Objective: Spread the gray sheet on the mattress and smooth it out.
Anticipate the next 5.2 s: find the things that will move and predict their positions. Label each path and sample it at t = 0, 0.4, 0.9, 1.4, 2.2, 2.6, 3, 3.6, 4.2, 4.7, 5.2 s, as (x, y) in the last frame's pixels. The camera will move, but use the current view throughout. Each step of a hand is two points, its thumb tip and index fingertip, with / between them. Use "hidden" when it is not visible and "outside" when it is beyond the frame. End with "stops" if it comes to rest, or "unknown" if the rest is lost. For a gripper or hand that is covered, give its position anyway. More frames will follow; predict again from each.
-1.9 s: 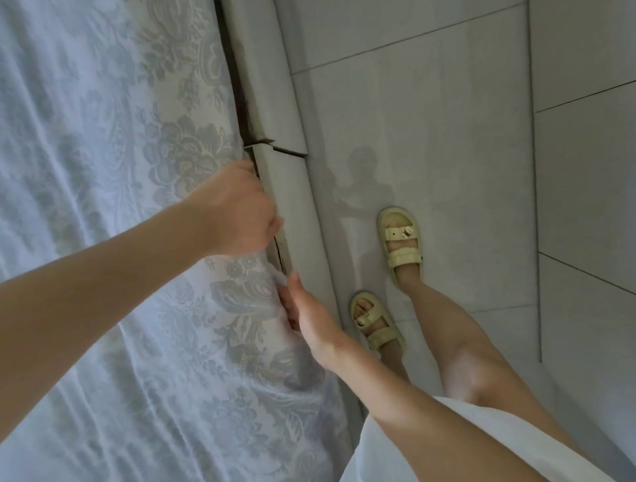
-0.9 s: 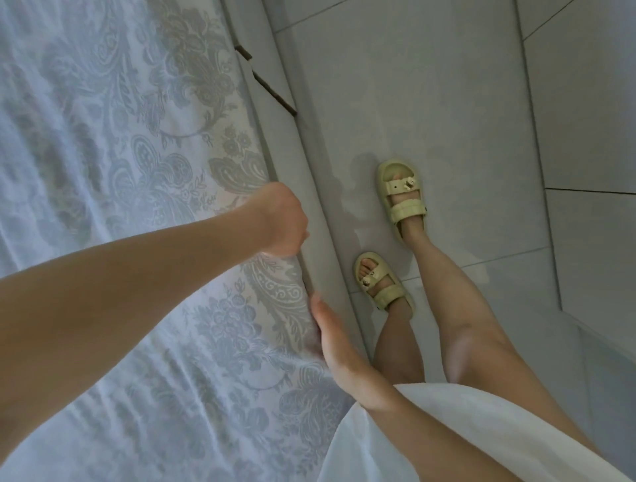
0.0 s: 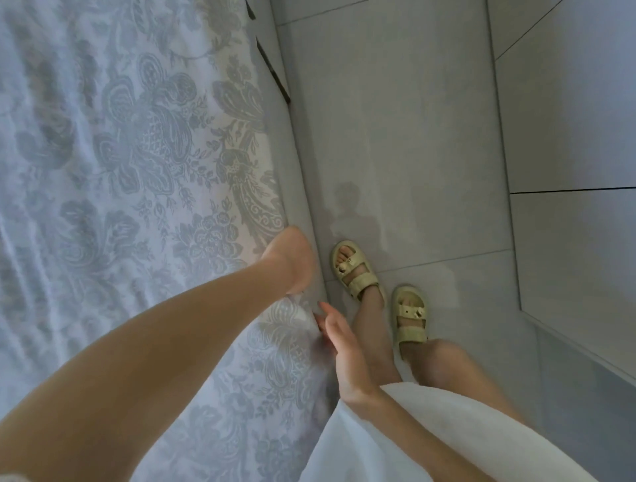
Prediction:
gray floral bed sheet: (139, 219) (166, 270) (205, 323) (218, 361) (208, 397) (206, 410) (205, 442) outside outside outside outside
left hand: (308, 263)/(299, 268) (344, 260)/(322, 258) (333, 349)/(311, 346) (338, 364)/(311, 376) (339, 418)/(318, 425) (353, 426)/(325, 427) (333, 432)/(329, 394) outside outside outside outside
right hand: (325, 313)/(314, 304) (326, 297)/(289, 315) (319, 332)/(286, 344) (340, 434)/(327, 424) (369, 424)/(332, 442) (347, 461)/(314, 468) (348, 465)/(335, 474) outside outside outside outside

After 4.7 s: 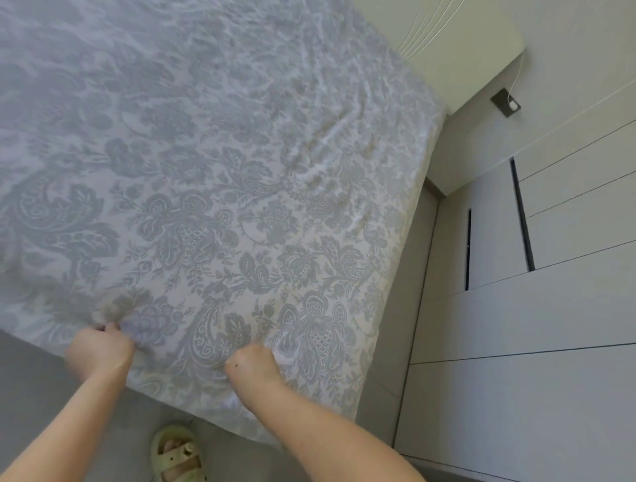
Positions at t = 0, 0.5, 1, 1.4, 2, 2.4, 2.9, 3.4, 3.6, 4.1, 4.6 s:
gray floral bed sheet: (209, 194) (175, 180) (181, 170) (158, 131) (96, 75) (71, 74) (2, 22) outside outside outside outside
left hand: (112, 328)/(119, 347) (95, 335)/(83, 367) (63, 267)/(67, 297) outside outside outside outside outside outside outside outside
right hand: (253, 365)/(248, 372) (248, 372)/(239, 385) (215, 311)/(224, 321) (131, 232)/(158, 222) (84, 202)/(92, 208) (12, 199)/(54, 206) outside/(8, 91) outside/(9, 95) outside/(8, 94) outside outside

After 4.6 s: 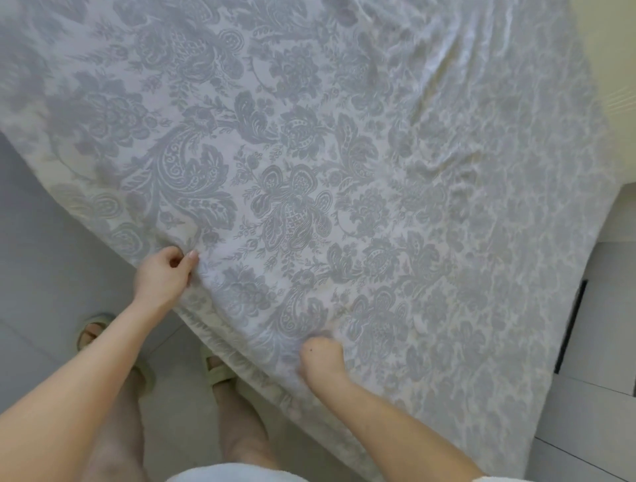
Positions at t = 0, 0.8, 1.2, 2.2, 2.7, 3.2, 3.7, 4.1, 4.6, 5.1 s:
gray floral bed sheet: (338, 194) (334, 153) (312, 87) outside outside outside (262, 48) (334, 161) (445, 312) (445, 312)
left hand: (194, 247)/(186, 273) (103, 138)/(104, 171) (64, 148)/(56, 178) outside outside outside (131, 62)/(122, 75) (230, 189)/(247, 187) (352, 366)/(353, 363) (430, 477)/outside
right hand: (310, 360)/(314, 363) (269, 240)/(267, 248) (225, 172)/(226, 179) (161, 72)/(157, 73) (124, 57)/(112, 50) (119, 55)/(128, 66) (106, 223)/(133, 203) (214, 292)/(250, 266) (353, 465)/(352, 455) outside

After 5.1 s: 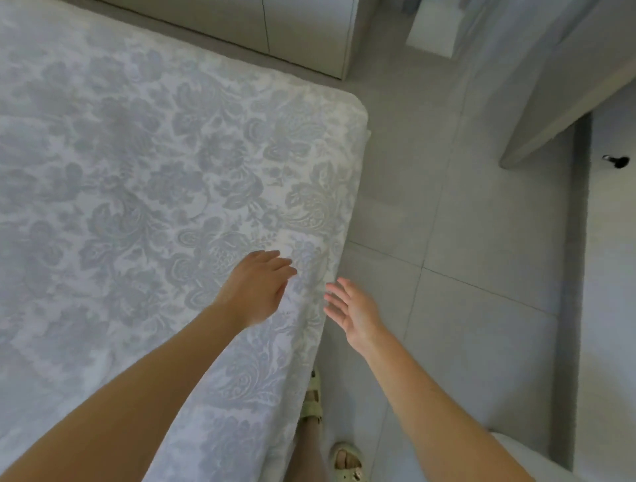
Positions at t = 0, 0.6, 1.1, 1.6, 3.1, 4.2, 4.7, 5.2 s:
gray floral bed sheet: (169, 229) (262, 170) (260, 179) (259, 182) (228, 240) (191, 319) (167, 351) (142, 418)
left hand: (273, 289)/(285, 279) (353, 200)/(340, 201) (364, 196)/(336, 184) (373, 201)/(349, 190) (343, 279)/(315, 268) (286, 415)/(258, 394) (261, 476)/(233, 456) outside
right hand: (340, 282)/(336, 280) (337, 238)/(333, 235) (344, 216)/(334, 210) (340, 216)/(310, 216) (303, 303)/(271, 298) (263, 409)/(224, 403) (245, 473)/(204, 468) outside

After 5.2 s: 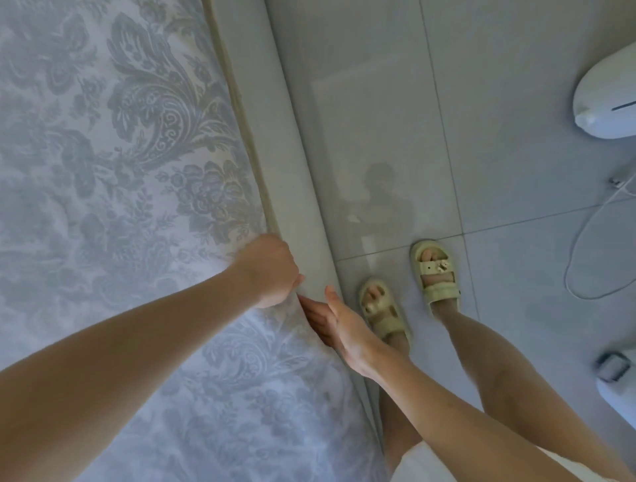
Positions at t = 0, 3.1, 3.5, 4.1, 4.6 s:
gray floral bed sheet: (149, 244) (234, 456) outside outside outside
right hand: (328, 286)/(292, 301) (365, 463)/(337, 456) outside (383, 461)/(348, 462) (334, 456)/(302, 468)

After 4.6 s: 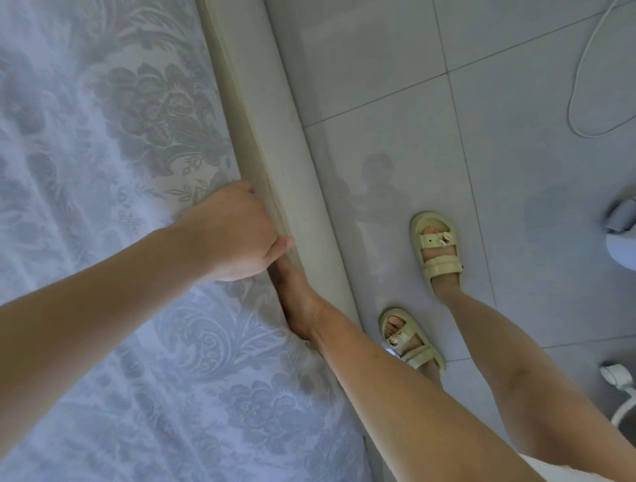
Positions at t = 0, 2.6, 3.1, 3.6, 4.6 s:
gray floral bed sheet: (129, 224) (191, 376) (229, 435) outside outside
right hand: (278, 240)/(238, 256) (365, 461)/(341, 461) (406, 467)/(373, 475) outside outside

